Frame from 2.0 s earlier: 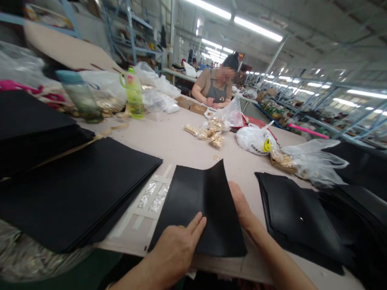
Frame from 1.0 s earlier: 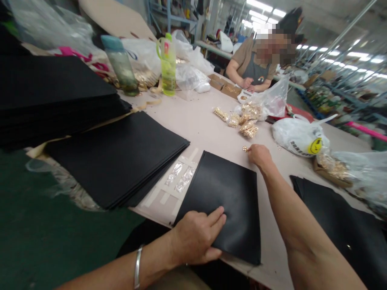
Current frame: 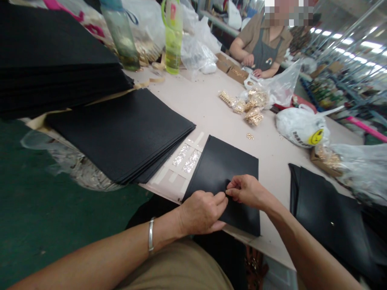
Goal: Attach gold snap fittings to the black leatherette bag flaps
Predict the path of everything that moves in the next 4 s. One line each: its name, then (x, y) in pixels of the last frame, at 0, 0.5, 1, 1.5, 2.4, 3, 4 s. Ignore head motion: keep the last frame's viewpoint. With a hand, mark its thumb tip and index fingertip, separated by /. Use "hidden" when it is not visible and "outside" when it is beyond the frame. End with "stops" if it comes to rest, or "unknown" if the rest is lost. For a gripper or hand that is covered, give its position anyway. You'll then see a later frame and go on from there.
black leatherette flap: (227, 179) (226, 178) (271, 192) (352, 216) stops
black leatherette flap: (124, 131) (124, 131) (124, 131) (124, 131) (124, 131) (122, 133) (145, 165)
gold snap fitting: (226, 193) (224, 191) (261, 195) hidden hidden hidden hidden
gold snap fitting: hidden hidden (222, 201) (224, 207) (194, 200) hidden hidden
left hand: (223, 225)/(226, 202) (215, 213)/(226, 202) (228, 212)/(238, 189) (231, 218)/(230, 180) (200, 206)/(204, 171) (76, 179)/(84, 178) (100, 182)/(99, 182)
right hand: (229, 192)/(229, 194) (230, 188)/(234, 183) (303, 196)/(297, 183) (301, 215)/(300, 203) (198, 200)/(191, 201) (140, 131)/(137, 133) (161, 166)/(160, 168)

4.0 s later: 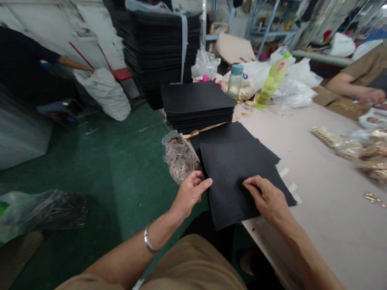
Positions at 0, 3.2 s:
black leatherette flap: (243, 180) (322, 242)
left hand: (212, 179)/(206, 178) (302, 282)/(317, 260)
right hand: (247, 184)/(244, 185) (386, 200)/(377, 200)

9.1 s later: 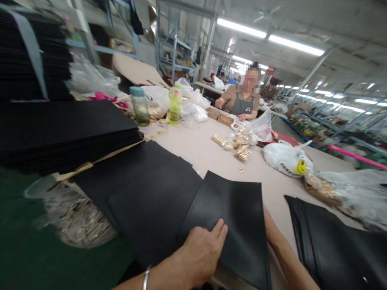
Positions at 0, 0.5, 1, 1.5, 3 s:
black leatherette flap: (230, 224) (226, 221) (225, 221) (224, 220) (223, 213)
left hand: (215, 251)/(228, 225) (216, 276)/(225, 234) (221, 273)/(225, 233) (224, 270)/(225, 237) (208, 249)/(226, 237)

